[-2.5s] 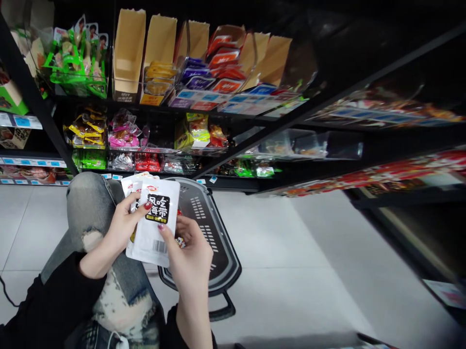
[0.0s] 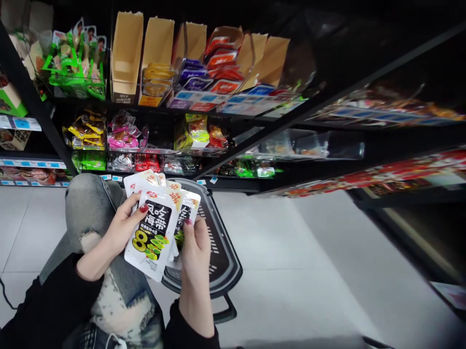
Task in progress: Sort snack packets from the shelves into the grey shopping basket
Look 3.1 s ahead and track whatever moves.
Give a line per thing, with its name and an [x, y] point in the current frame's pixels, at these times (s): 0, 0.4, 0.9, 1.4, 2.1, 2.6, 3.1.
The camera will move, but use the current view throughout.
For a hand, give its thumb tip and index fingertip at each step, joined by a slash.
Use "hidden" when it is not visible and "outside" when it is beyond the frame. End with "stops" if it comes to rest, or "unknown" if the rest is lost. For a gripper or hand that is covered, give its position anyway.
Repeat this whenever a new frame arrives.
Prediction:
stack of white seaweed snack packets: [154, 225] [159, 227] [154, 227] [145, 227] [147, 230] [150, 235] [155, 237]
left hand: [151, 206]/[153, 202] [158, 218]/[153, 193] [156, 221]/[160, 205] [149, 210]/[152, 204] [152, 215]/[153, 206] [154, 219]/[158, 211] [160, 223]/[164, 216]
right hand: [182, 218]/[175, 215] [160, 228]/[160, 212] [160, 215]/[158, 211] [214, 221]/[209, 221] [212, 222]/[212, 235] [189, 222]/[176, 225] [189, 210]/[177, 210]

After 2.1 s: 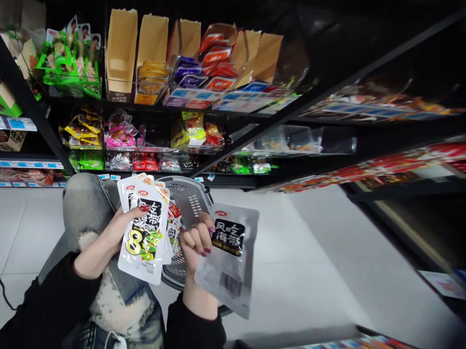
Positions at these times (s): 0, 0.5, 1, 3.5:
stack of white seaweed snack packets: [144, 228] [147, 233] [153, 235] [148, 227]
left hand: [149, 213]/[150, 204] [151, 217]/[155, 209] [157, 221]/[161, 213] [148, 207]/[156, 206]
right hand: [209, 218]/[209, 231] [186, 219]/[174, 222] [185, 207]/[174, 207] [173, 211]/[160, 211]

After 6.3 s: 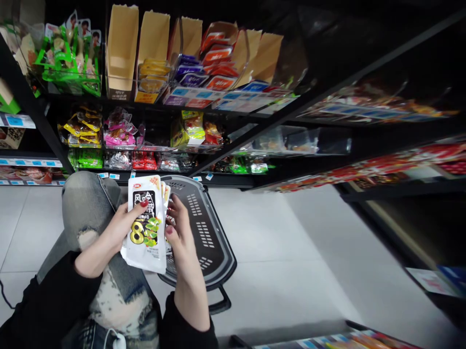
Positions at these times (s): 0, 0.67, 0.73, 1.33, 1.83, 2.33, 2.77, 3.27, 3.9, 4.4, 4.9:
left hand: [152, 201]/[152, 203] [152, 202]/[149, 201] [151, 202]/[148, 201] [139, 197]/[143, 197] [145, 200]/[147, 199] [147, 199]/[146, 198] [143, 198]/[144, 198] [141, 198]/[140, 199] [140, 197]/[139, 196] [150, 201]/[150, 202] [144, 195]/[145, 195]
right hand: [160, 223]/[168, 198] [188, 216]/[190, 216] [197, 216]/[198, 217] [174, 204]/[157, 210] [175, 211]/[170, 207] [178, 220]/[183, 224] [192, 210]/[192, 217] [188, 209]/[171, 217] [181, 208]/[163, 203] [143, 223]/[157, 194] [163, 215]/[166, 205]

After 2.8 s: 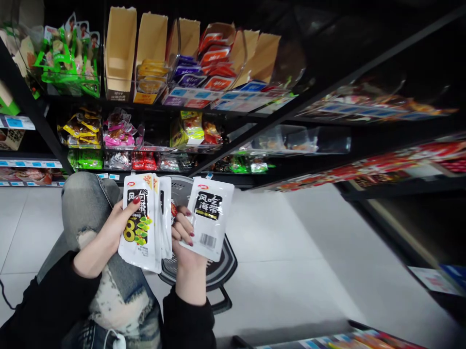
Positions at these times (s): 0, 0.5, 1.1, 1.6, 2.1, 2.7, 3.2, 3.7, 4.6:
right hand: [191, 210]/[192, 217] [187, 209]/[171, 217] [180, 208]/[162, 203] [142, 223]/[156, 194] [162, 215]/[165, 206] [196, 218]/[201, 229] [174, 225]/[165, 231] unknown

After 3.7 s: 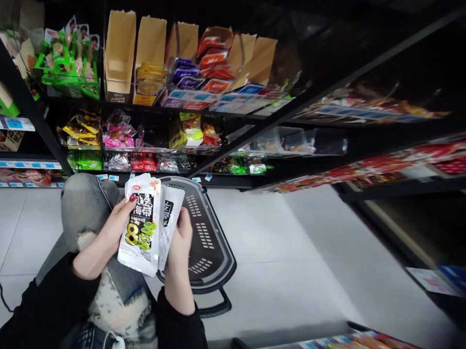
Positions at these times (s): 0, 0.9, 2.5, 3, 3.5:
left hand: [140, 197]/[144, 196] [140, 195]/[148, 204] [143, 201]/[145, 200] stops

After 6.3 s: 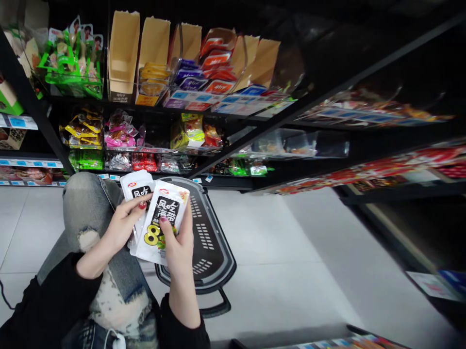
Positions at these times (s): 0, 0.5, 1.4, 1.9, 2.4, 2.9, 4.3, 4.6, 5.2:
stack of white seaweed snack packets: [149, 219] [150, 220] [151, 220] [157, 224] [157, 228] [150, 213] [143, 205] [145, 211] [146, 210]
white seaweed snack packet: hidden [149, 211] [151, 215] [156, 226] [157, 226] [153, 218] [166, 221] [203, 222] [173, 231]
left hand: [148, 204]/[154, 197] [147, 205]/[132, 181] [145, 212]/[144, 201] [153, 225]/[154, 208] [155, 226]/[154, 204] [154, 213]/[145, 189] [151, 206]/[147, 195] [148, 209]/[146, 201] [151, 210]/[147, 200]
right hand: [161, 215]/[176, 197] [204, 216]/[203, 212] [196, 211]/[190, 209] [149, 224]/[156, 212] [186, 214]/[170, 202] [156, 219]/[170, 195] [169, 221]/[177, 219] [206, 222]/[216, 224] [196, 222]/[199, 229]

